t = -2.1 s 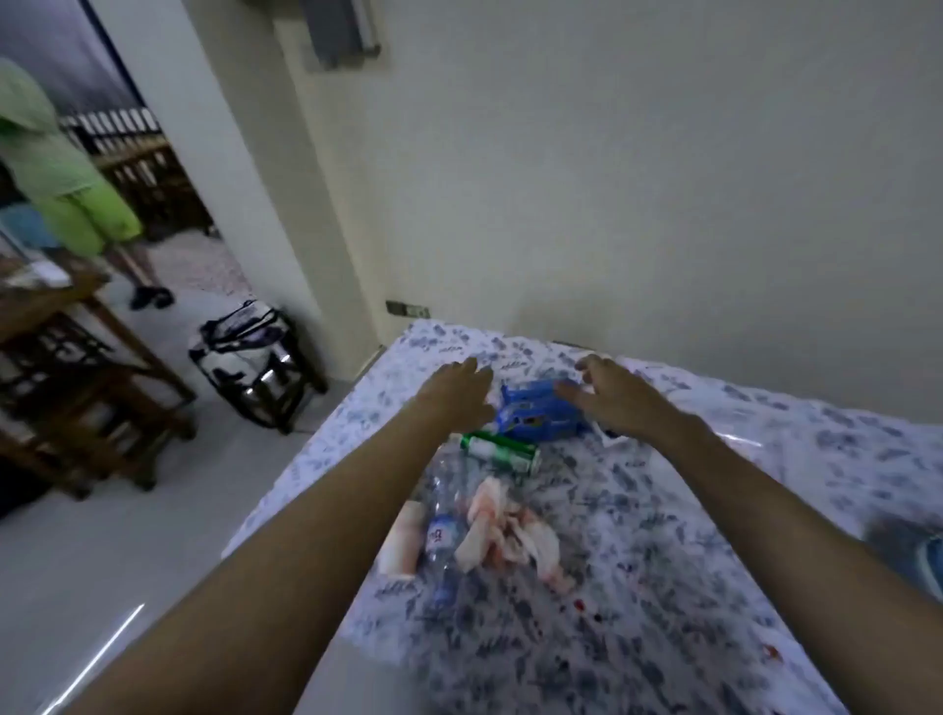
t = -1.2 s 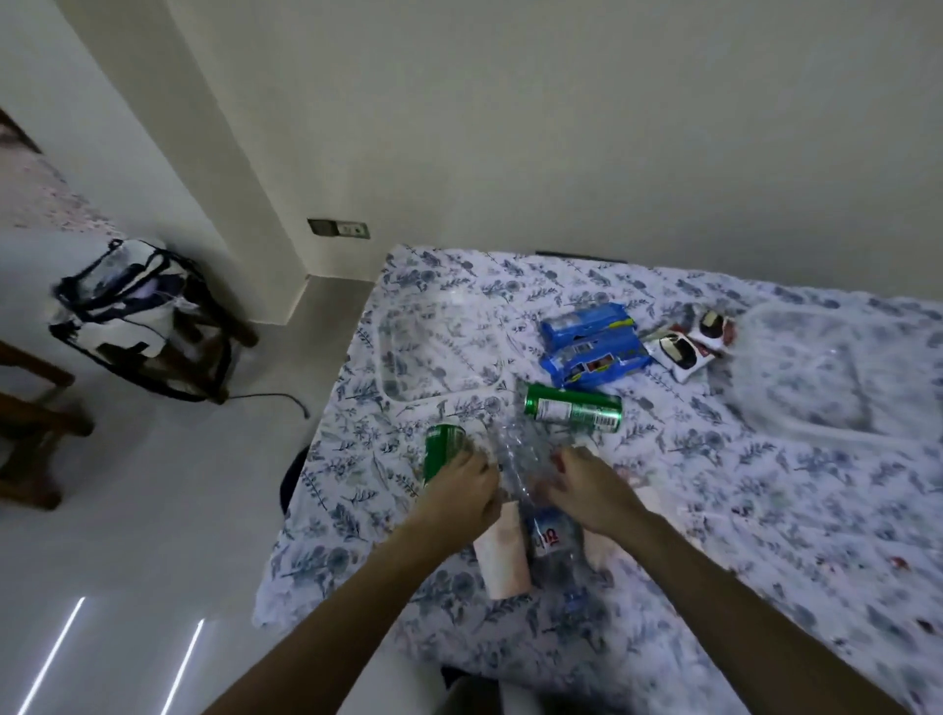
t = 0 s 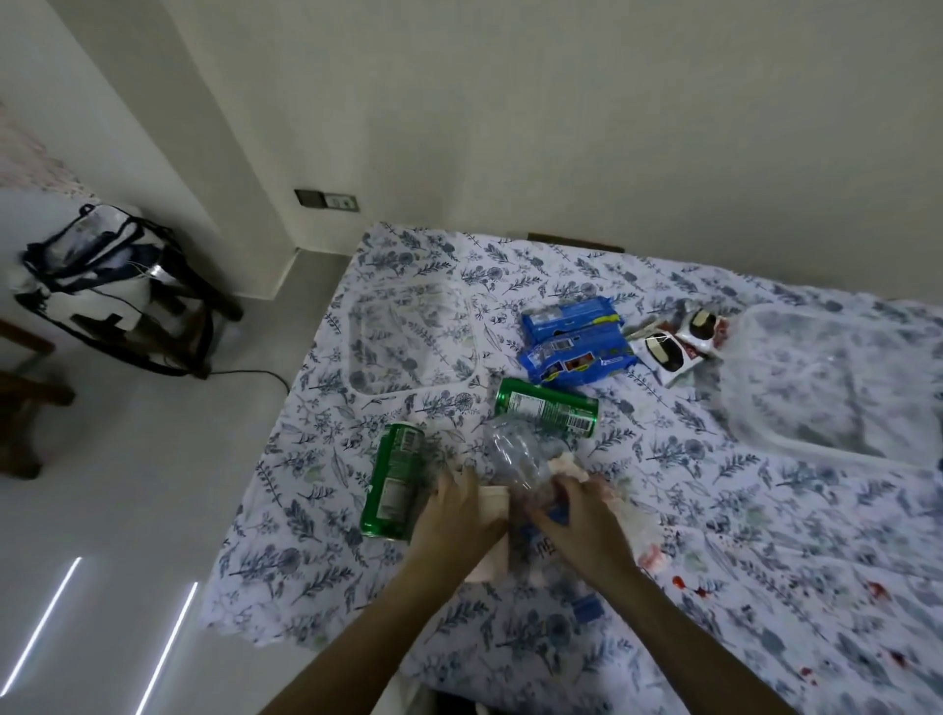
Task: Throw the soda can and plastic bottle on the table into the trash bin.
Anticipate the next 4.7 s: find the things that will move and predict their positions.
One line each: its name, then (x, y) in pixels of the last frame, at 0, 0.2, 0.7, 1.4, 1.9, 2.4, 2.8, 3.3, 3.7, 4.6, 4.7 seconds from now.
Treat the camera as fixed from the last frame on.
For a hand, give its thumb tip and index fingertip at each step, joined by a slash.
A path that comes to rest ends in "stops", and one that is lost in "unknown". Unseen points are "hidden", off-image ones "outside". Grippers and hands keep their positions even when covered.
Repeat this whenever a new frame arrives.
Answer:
green soda can: (393, 481) (393, 481) (407, 450) (415, 427) (435, 428) (396, 408) (274, 398) (129, 415) (182, 448) hidden hidden
green soda can: (547, 407) (547, 407) (547, 407) (530, 388) (533, 391) (515, 388) (446, 384) (219, 373) (264, 423) (332, 474) hidden
clear plastic bottle: (536, 494) (537, 492) (526, 414) (502, 416) (502, 416) (485, 408) (412, 410) (189, 396) (241, 440) (313, 481) (308, 480)
left hand: (507, 514)/(472, 476) (471, 480)/(445, 462) (432, 471)/(391, 436) (437, 452)/(401, 412) (449, 455)/(417, 414) (410, 437)/(386, 398) (304, 425)/(295, 389) (167, 431)/(156, 415) (204, 457)/(193, 458) (294, 471)/(296, 480) (287, 467)/(288, 475)
right hand: (525, 503)/(548, 479) (526, 504)/(549, 478) (512, 438)/(540, 405) (491, 451)/(525, 356) (496, 452)/(530, 355) (485, 442)/(520, 354) (396, 440)/(449, 355) (173, 426)/(232, 351) (219, 456)/(279, 407) (305, 474)/(336, 463) (301, 471)/(326, 460)

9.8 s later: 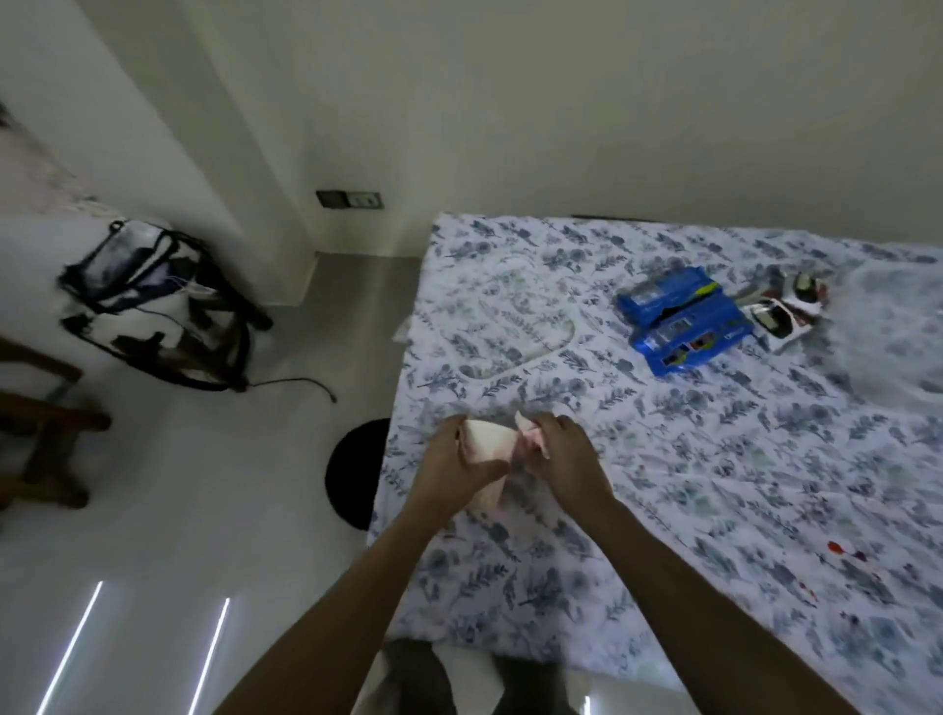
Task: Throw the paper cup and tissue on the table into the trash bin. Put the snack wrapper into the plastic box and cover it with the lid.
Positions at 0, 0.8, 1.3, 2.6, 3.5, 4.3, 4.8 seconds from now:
white paper cup: (488, 458) (300, 449) (361, 480) hidden hidden hidden hidden
crumpled stained tissue: (529, 439) (336, 437) (390, 469) hidden hidden hidden hidden
left hand: (498, 459)/(460, 414) (310, 440)/(289, 430) (367, 474)/(347, 467) (478, 424)/(482, 403) (728, 444)/(720, 422) (705, 367)/(693, 358) (660, 307)/(656, 279)
right hand: (517, 452)/(523, 423) (338, 434)/(338, 428) (383, 463)/(400, 456) (539, 445)/(560, 424) (822, 477)/(827, 453) (770, 362)/(765, 340) (717, 374)/(698, 320)

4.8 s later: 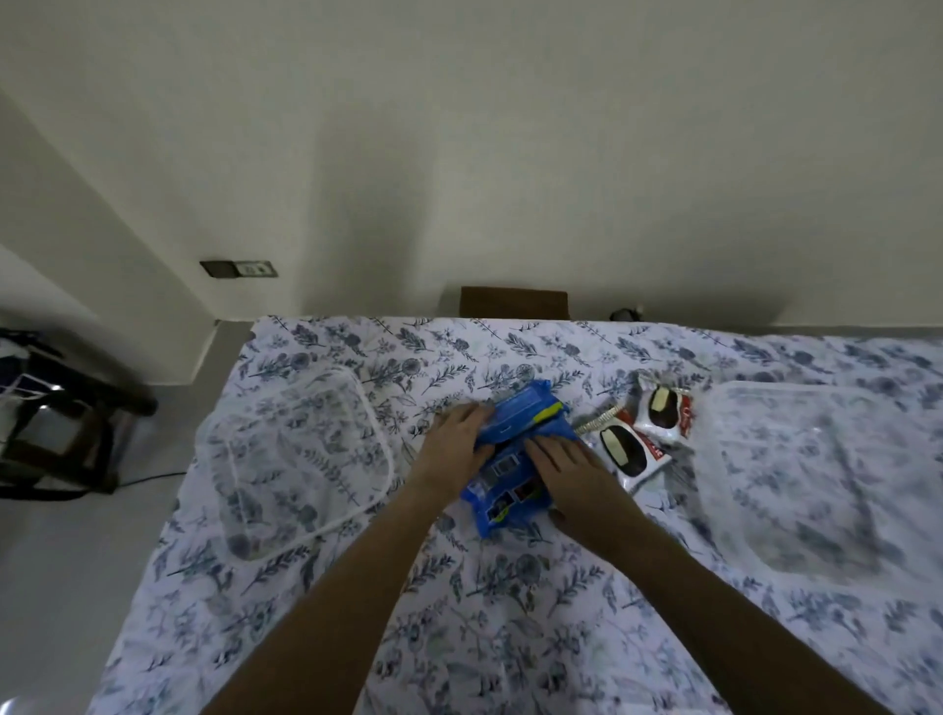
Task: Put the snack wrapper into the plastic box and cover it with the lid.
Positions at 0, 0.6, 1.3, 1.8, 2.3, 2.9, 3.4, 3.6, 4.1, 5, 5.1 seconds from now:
blue snack packet with yellow stripe: (516, 413) (492, 418) (769, 437) (713, 446) (595, 433) stops
blue snack packet: (514, 482) (511, 495) (908, 481) (854, 483) (879, 488) stops
white chocolate pie packet: (625, 450) (625, 450) (625, 450) (625, 450) (625, 450) (628, 459) (576, 426) (633, 413) (760, 494) (620, 491) (620, 491)
white chocolate pie packet: (666, 410) (666, 410) (666, 410) (666, 410) (666, 410) (644, 395) (619, 402) (679, 392) (726, 473) (635, 476) (635, 476)
clear plastic box: (818, 484) (818, 484) (818, 484) (818, 484) (818, 484) (818, 484) (818, 484) (818, 484) (818, 484) (713, 471) (665, 468)
left hand: (488, 442)/(488, 403) (480, 438)/(474, 422) (816, 463)/(795, 430) (789, 527)/(782, 497) (730, 466)/(731, 449) (646, 475)/(623, 403) (614, 441)/(580, 396) (689, 428)/(643, 388) (826, 548)/(812, 483) (658, 502)/(633, 458) (616, 502)/(593, 458)
right hand: (558, 528)/(536, 454) (530, 527)/(541, 461) (859, 472)/(939, 449) (839, 516)/(855, 478) (785, 475)/(778, 446) (649, 433)/(649, 381) (651, 415)/(656, 371) (746, 417)/(761, 370) (851, 533)/(853, 472) (854, 533)/(877, 468) (803, 524)/(822, 462)

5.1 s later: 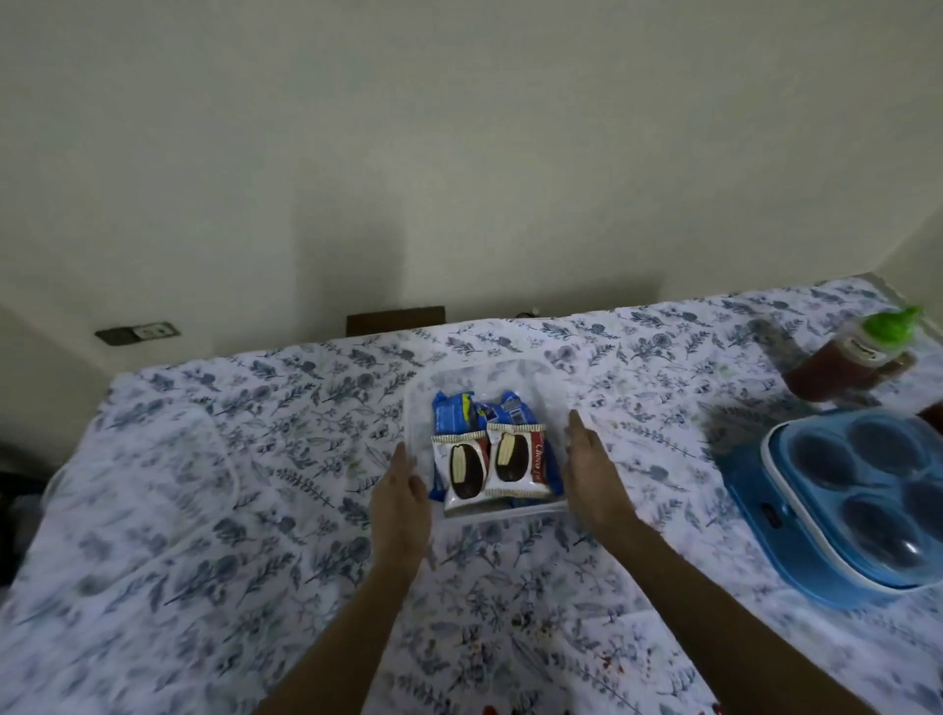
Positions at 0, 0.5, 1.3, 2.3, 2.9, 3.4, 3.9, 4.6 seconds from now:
clear plastic box: (488, 441) (459, 452) stops
clear plastic lid: (136, 498) (136, 498) (154, 492) (436, 302) (445, 433) (449, 445) stops
left hand: (413, 472)/(397, 440) (341, 474)/(341, 455) (65, 586)/(47, 562) (317, 330)/(343, 372) (376, 439)/(348, 396) (386, 447)/(360, 409) (408, 409)/(375, 372) (381, 447)/(358, 411)
right hand: (564, 460)/(575, 407) (478, 452)/(483, 417) (226, 487)/(243, 459) (548, 336)/(536, 315) (502, 425)/(519, 377) (501, 442)/(524, 406) (468, 399)/(500, 356) (505, 441)/(531, 415)

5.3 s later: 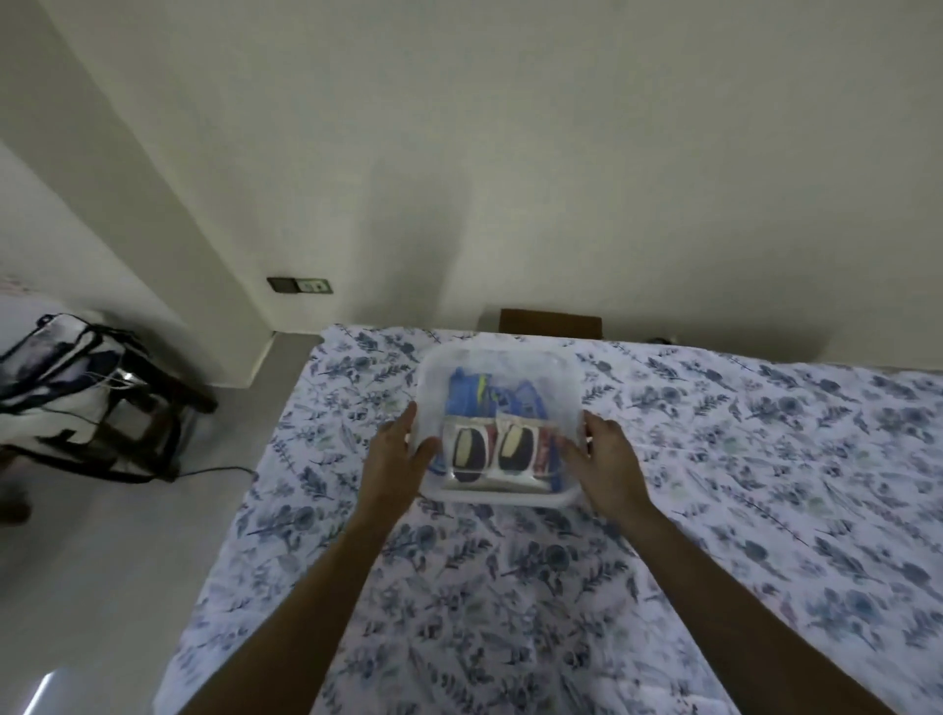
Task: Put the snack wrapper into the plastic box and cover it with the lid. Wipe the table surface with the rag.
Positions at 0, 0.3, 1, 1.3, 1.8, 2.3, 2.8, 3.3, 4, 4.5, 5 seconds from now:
clear plastic box: (497, 429) (426, 434) (404, 416) stops
clear plastic lid: (497, 420) (423, 427) (406, 406) stops
dark rag: hidden hidden outside outside outside outside outside outside outside outside (674, 636)
left hand: (428, 439)/(403, 404) (351, 449)/(330, 416) (622, 687)/(628, 675) outside outside outside outside/(616, 682) outside/(615, 682) outside/(619, 682) outside/(542, 655) (529, 710)/(518, 648)
right hand: (546, 434)/(559, 429) (470, 436)/(483, 435) outside/(751, 670) outside outside outside outside outside outside outside/(679, 711) (646, 655)/(675, 601)

